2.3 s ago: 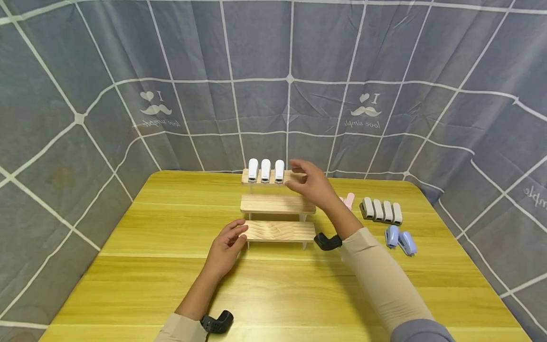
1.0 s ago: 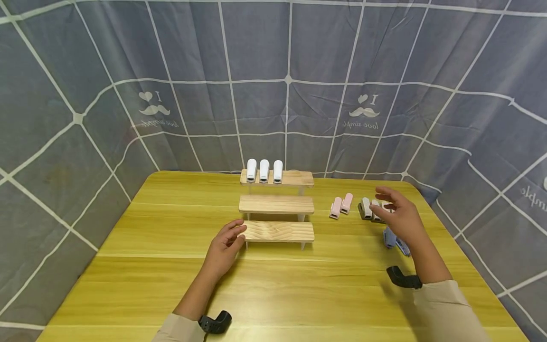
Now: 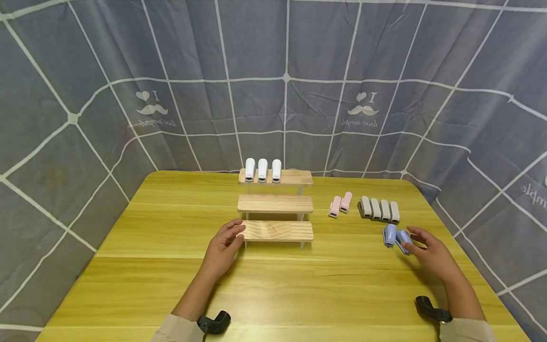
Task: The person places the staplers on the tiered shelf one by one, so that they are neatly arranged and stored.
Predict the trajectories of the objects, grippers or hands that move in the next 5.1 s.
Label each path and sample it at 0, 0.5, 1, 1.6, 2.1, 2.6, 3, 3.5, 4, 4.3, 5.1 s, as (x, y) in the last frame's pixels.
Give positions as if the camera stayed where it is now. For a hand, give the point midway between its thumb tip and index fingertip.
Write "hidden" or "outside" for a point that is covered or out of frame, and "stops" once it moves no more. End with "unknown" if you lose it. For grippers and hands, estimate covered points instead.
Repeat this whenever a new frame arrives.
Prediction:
blue mini stapler: (404, 241) (405, 240) (404, 241) (402, 243) (402, 243) (401, 242) (402, 240) (404, 238) (403, 233) (397, 232) (371, 215)
right hand: (403, 236) (399, 238) (399, 239) (399, 242) (399, 243) (399, 243) (400, 241) (402, 236) (400, 232) (395, 230) (367, 214)

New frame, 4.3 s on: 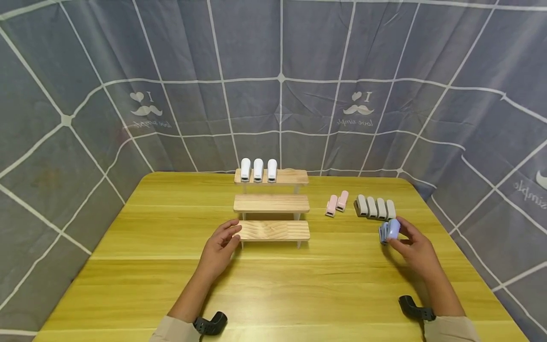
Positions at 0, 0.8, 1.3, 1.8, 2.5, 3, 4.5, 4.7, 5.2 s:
blue mini stapler: (392, 230) (367, 214) (341, 197) (320, 182) (297, 173) (288, 172) stops
right hand: (391, 228) (363, 213) (337, 196) (316, 182) (293, 172) (284, 171) (297, 170) (310, 174) (345, 186)

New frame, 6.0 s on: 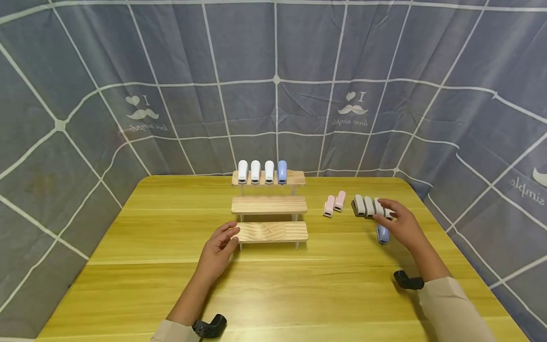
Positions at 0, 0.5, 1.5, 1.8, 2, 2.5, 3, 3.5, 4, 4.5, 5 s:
blue mini stapler: (383, 234) (383, 234) (383, 232) (383, 232) (383, 232) (383, 231) (379, 228) (364, 216) (350, 208) (337, 201) (325, 191)
right hand: (374, 209) (381, 221) (381, 231) (380, 231) (380, 231) (380, 231) (377, 226) (363, 215) (348, 207) (335, 200) (321, 190)

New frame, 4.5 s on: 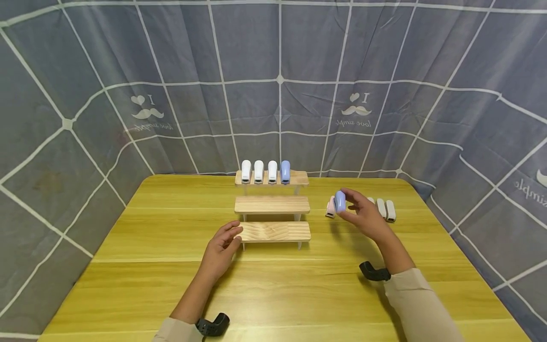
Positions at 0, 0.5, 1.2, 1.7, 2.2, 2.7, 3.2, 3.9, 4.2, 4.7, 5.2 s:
blue mini stapler: (340, 201) (328, 191) (307, 179) (299, 174) stops
right hand: (337, 200) (324, 190) (304, 178) (296, 173) (293, 171) (296, 171) (307, 180) (326, 195) (330, 198) stops

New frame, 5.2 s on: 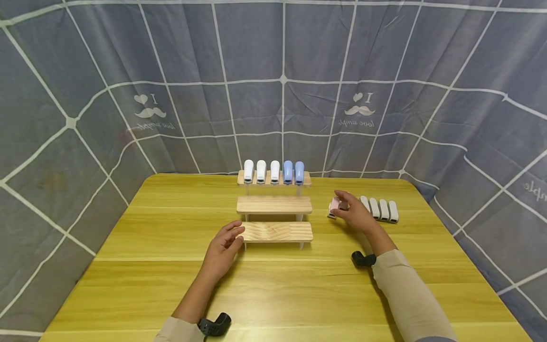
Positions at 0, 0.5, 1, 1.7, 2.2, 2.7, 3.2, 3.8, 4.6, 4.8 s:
right hand: (331, 201) (329, 203) (328, 207) (328, 209) (328, 211) (329, 211) (328, 211) (325, 210) (323, 204) (323, 204)

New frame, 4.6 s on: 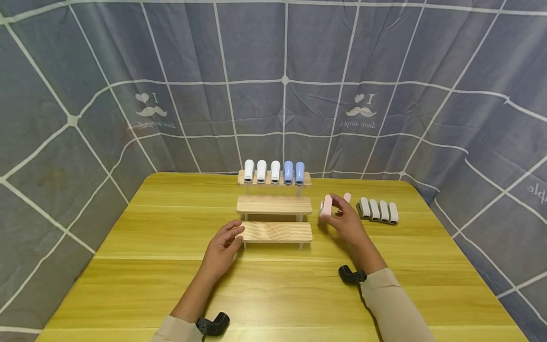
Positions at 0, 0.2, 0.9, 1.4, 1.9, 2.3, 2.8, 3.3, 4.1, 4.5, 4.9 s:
pink mini stapler: (327, 206) (327, 205) (317, 201) (297, 202) (284, 200) (269, 201) (255, 201) (246, 200) stops
right hand: (324, 205) (324, 204) (314, 201) (294, 201) (279, 200) (263, 201) (249, 200) (241, 200) stops

